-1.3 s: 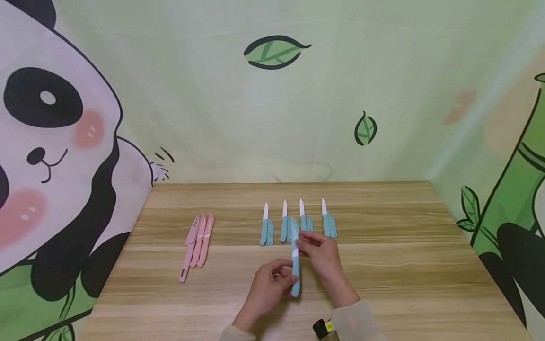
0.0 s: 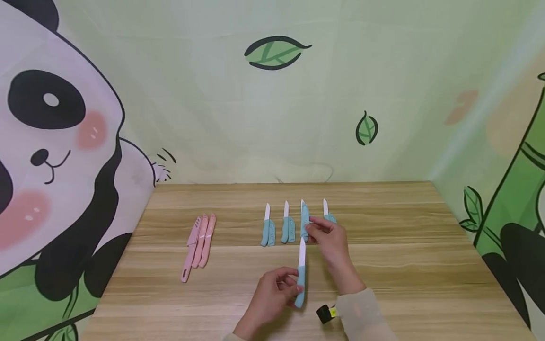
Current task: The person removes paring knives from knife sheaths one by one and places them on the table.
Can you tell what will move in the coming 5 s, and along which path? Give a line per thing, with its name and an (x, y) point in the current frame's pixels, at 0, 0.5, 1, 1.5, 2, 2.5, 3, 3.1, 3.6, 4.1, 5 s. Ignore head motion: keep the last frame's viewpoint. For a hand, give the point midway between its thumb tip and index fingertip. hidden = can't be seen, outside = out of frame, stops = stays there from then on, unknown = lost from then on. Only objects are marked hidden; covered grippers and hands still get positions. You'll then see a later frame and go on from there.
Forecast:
blue-handled paring knife: (301, 272) (303, 272) (283, 260) (261, 249) (249, 244) (248, 240) (249, 235) (248, 234) (248, 231) (247, 228) (248, 224)
blue knife sheath: (305, 222) (306, 221) (302, 229) (276, 246) (258, 256) (255, 249) (255, 243) (253, 243) (253, 241) (252, 238) (252, 235)
left hand: (297, 273) (297, 275) (281, 258) (260, 250) (249, 248) (248, 242) (247, 238) (246, 237) (244, 235) (244, 234) (245, 230)
right hand: (301, 218) (302, 217) (298, 226) (275, 244) (260, 252) (255, 246) stops

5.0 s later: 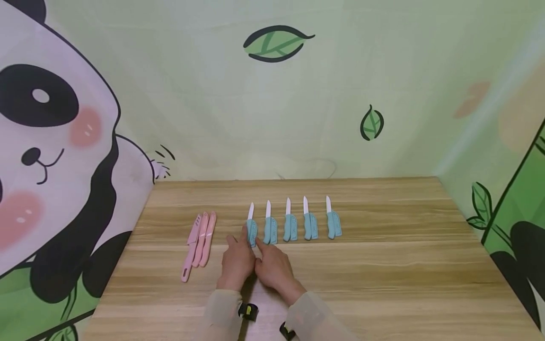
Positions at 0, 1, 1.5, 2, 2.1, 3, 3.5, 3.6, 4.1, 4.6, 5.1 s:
pink-handled paring knife: (208, 243) (208, 243) (210, 244) (222, 252) (222, 253) (234, 262) (255, 258) (258, 258) (275, 262) (289, 264) (297, 265)
pink knife sheath: (212, 224) (212, 224) (212, 226) (221, 235) (221, 235) (228, 238) (252, 234) (255, 233) (274, 236) (287, 238) (295, 237)
left hand: (246, 229) (223, 241) (221, 249) (224, 253) (223, 251) (232, 252) (254, 250) (257, 251) (272, 254) (286, 257) (293, 259)
right hand: (256, 241) (252, 253) (246, 257) (233, 263) (231, 264) (239, 261) (254, 254) (257, 254) (273, 258) (286, 261) (292, 260)

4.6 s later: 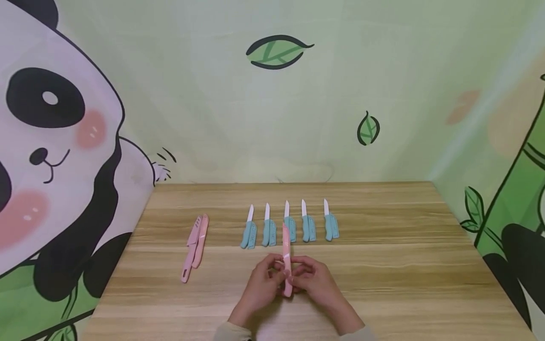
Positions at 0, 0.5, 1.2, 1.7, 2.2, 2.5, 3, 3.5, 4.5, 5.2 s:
pink-handled paring knife: (288, 265) (296, 265) (298, 269) (300, 271) (300, 272) (301, 271) (302, 271) (301, 270) (303, 273) (305, 278)
pink knife sheath: (286, 240) (294, 239) (298, 241) (299, 243) (299, 244) (300, 244) (302, 243) (301, 239) (303, 230) (309, 224)
left hand: (284, 258) (292, 260) (295, 264) (297, 267) (297, 268) (298, 267) (298, 267) (297, 268) (299, 270) (300, 275)
right hand: (284, 262) (291, 261) (297, 239) (296, 240) (295, 240) (297, 240) (298, 239) (297, 237) (299, 227) (305, 221)

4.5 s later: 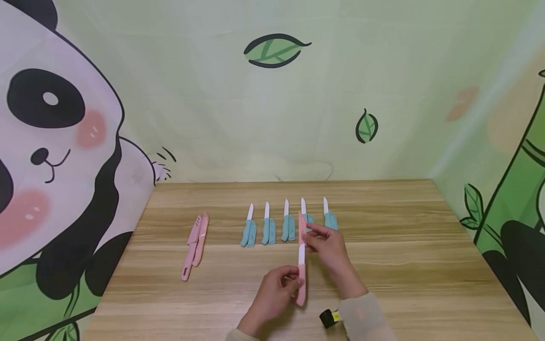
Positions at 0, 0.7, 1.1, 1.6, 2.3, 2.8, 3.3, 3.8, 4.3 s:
pink-handled paring knife: (302, 271) (305, 275) (304, 275) (309, 272) (322, 271) (329, 270) stops
pink knife sheath: (302, 228) (308, 222) (308, 223) (318, 232) (338, 261) (339, 268) (337, 270) stops
left hand: (298, 268) (299, 273) (300, 273) (305, 270) (318, 268) (323, 266) (325, 261) (321, 262) (318, 261)
right hand: (298, 225) (304, 219) (304, 220) (312, 228) (331, 253) (333, 260) (331, 261) stops

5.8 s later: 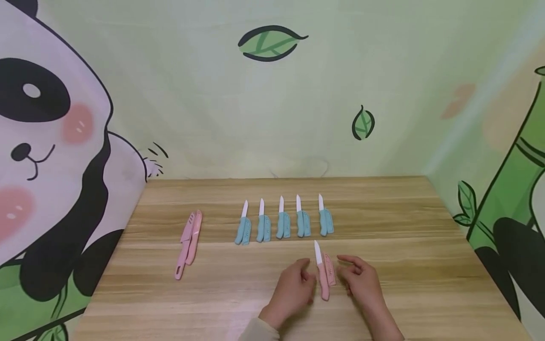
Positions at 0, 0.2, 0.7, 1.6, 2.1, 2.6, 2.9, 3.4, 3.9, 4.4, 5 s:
pink-handled paring knife: (194, 241) (194, 241) (194, 241) (195, 243) (205, 251) (207, 255) (211, 256) (221, 257) (235, 261) (249, 265) (268, 270)
pink knife sheath: (198, 221) (198, 221) (198, 221) (198, 223) (204, 232) (204, 235) (205, 235) (214, 235) (229, 237) (245, 241) (266, 246)
left hand: (306, 258) (291, 258) (244, 253) (205, 255) (207, 261) (207, 254) (211, 252) (221, 255) (238, 258) (250, 261) (266, 265)
right hand: (328, 254) (316, 255) (265, 260) (224, 261) (216, 266) (215, 268) (218, 268) (225, 258) (238, 257) (250, 259) (266, 263)

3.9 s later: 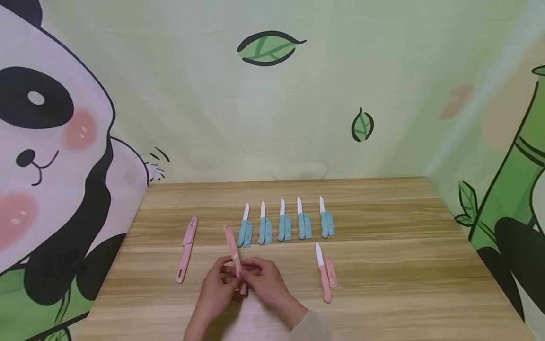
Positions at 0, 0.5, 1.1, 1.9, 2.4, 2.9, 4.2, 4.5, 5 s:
pink-handled paring knife: (237, 263) (250, 267) (269, 272) (293, 280) (298, 284) (296, 287) stops
pink knife sheath: (230, 240) (246, 243) (267, 248) (291, 255) (297, 257) stops
left hand: (240, 260) (252, 263) (267, 267) (286, 276) (292, 279) (288, 256) stops
right hand: (239, 260) (251, 261) (267, 265) (286, 273) (291, 276) (290, 280) stops

